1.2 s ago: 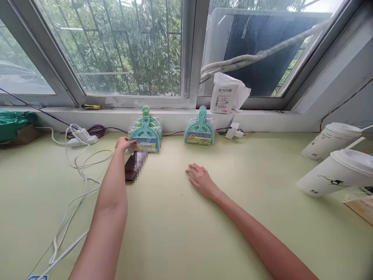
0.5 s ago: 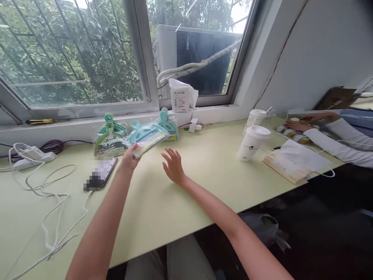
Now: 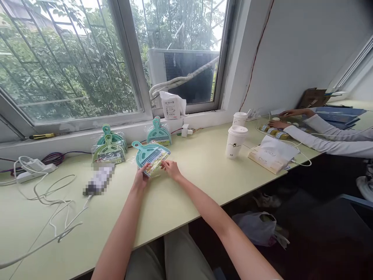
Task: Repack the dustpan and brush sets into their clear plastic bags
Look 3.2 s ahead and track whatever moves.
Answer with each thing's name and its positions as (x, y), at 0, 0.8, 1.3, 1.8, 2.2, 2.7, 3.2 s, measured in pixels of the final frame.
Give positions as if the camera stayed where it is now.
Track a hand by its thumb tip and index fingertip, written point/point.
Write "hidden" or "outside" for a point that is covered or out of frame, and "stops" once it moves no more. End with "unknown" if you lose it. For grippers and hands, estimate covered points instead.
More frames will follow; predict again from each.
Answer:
teal dustpan: (150, 156) (155, 159) (167, 153) (164, 156) (160, 159) (151, 164) (159, 164)
small teal hand brush: (150, 156) (155, 159) (167, 152) (164, 155) (160, 159) (151, 162) (159, 162)
colorful paper label: (156, 163) (163, 164) (172, 159) (169, 161) (165, 165) (193, 152) (198, 158)
clear plastic bag: (150, 157) (135, 158) (109, 164) (69, 186) stops
left hand: (147, 163)/(146, 162) (123, 161)/(127, 159) (109, 166)/(117, 163) (106, 169)/(110, 166) (146, 161)/(147, 162) (140, 163)/(141, 163) (150, 163)/(150, 157)
right hand: (160, 160)/(160, 168) (164, 160)/(167, 157) (173, 157)/(176, 155) (171, 159)/(174, 157) (167, 161)/(170, 158) (195, 151)/(185, 152) (170, 153)/(167, 154)

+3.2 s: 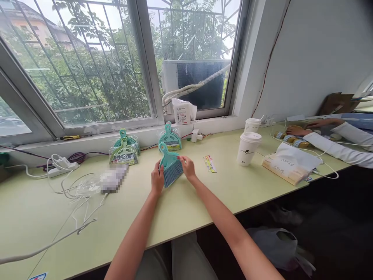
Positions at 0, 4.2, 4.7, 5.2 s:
teal dustpan: (171, 167) (160, 173) stops
small teal hand brush: (171, 166) (194, 170) stops
left hand: (162, 166)/(162, 160) (147, 172)/(150, 170) (146, 171)/(146, 168) (146, 173)/(147, 173)

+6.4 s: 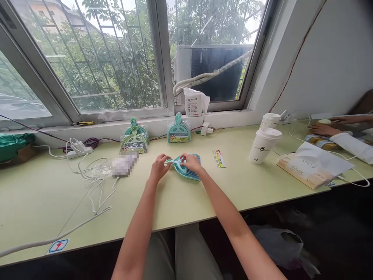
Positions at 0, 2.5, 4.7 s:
teal dustpan: (186, 168) (172, 158) (171, 159)
small teal hand brush: (187, 165) (173, 158) (172, 158)
left hand: (171, 162)/(171, 161) (171, 162)/(167, 156) (167, 161)/(163, 159)

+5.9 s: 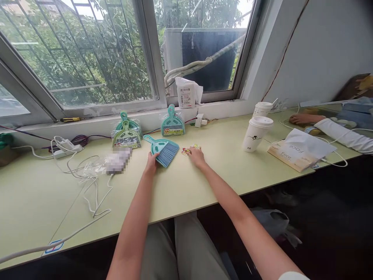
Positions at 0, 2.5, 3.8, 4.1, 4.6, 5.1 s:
small teal hand brush: (164, 150) (163, 147) (170, 146) stops
colorful paper label: (191, 150) (168, 152) (175, 151) stops
left hand: (160, 152)/(156, 150) (163, 153)/(160, 149) (169, 154)/(165, 145) stops
right hand: (188, 151)/(187, 148) (179, 148)/(170, 148) (175, 150)/(178, 148) stops

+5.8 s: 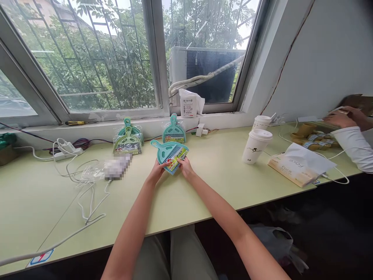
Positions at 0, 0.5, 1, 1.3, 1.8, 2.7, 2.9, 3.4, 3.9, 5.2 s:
teal dustpan: (171, 155) (173, 155) (174, 157) (174, 156) (183, 150) (182, 152) (181, 153) (181, 160) (175, 157) (176, 145)
small teal hand brush: (171, 153) (173, 153) (174, 156) (174, 154) (183, 148) (182, 151) (181, 152) (180, 158) (174, 156) (175, 144)
colorful paper label: (176, 159) (179, 159) (179, 159) (179, 157) (188, 152) (187, 154) (187, 154) (187, 158) (179, 158) (180, 154)
clear plastic bag: (91, 172) (91, 172) (91, 172) (95, 171) (160, 163) (157, 166) (151, 165) (141, 165) (158, 150) (170, 143)
left hand: (170, 163)/(166, 154) (172, 161)/(168, 154) (124, 154)/(125, 154) (121, 160)/(121, 159) (157, 164)/(158, 158) (163, 165)/(164, 161) (170, 168)/(166, 165) (154, 165)/(156, 166) (164, 159)/(163, 153) (171, 157)/(172, 153)
right hand: (177, 159)/(179, 155) (178, 158)/(181, 155) (179, 159)/(182, 156) (180, 158)/(182, 154) (188, 153)/(191, 149) (187, 155)/(189, 151) (187, 155)/(189, 153) (188, 159)/(189, 155) (179, 159)/(182, 156) (180, 154)/(184, 149)

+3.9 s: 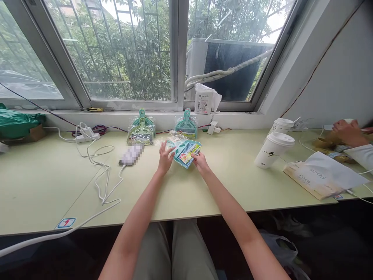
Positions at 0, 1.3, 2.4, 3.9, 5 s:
teal dustpan: (185, 152) (188, 139) (191, 143) (184, 142) (176, 145)
small teal hand brush: (185, 150) (188, 139) (191, 143) (184, 141) (176, 144)
colorful paper label: (190, 153) (192, 149) (192, 152) (186, 149) (179, 151)
clear plastic bag: (174, 142) (188, 136) (192, 139) (187, 143) (179, 146)
left hand: (175, 152)/(175, 146) (183, 151)/(184, 147) (184, 156)/(176, 146) (181, 152)/(178, 147) (171, 151)/(169, 148)
right hand: (190, 154)/(192, 151) (192, 149)/(196, 145) (202, 143)/(197, 144) (190, 147)/(192, 153) (189, 154)/(186, 153)

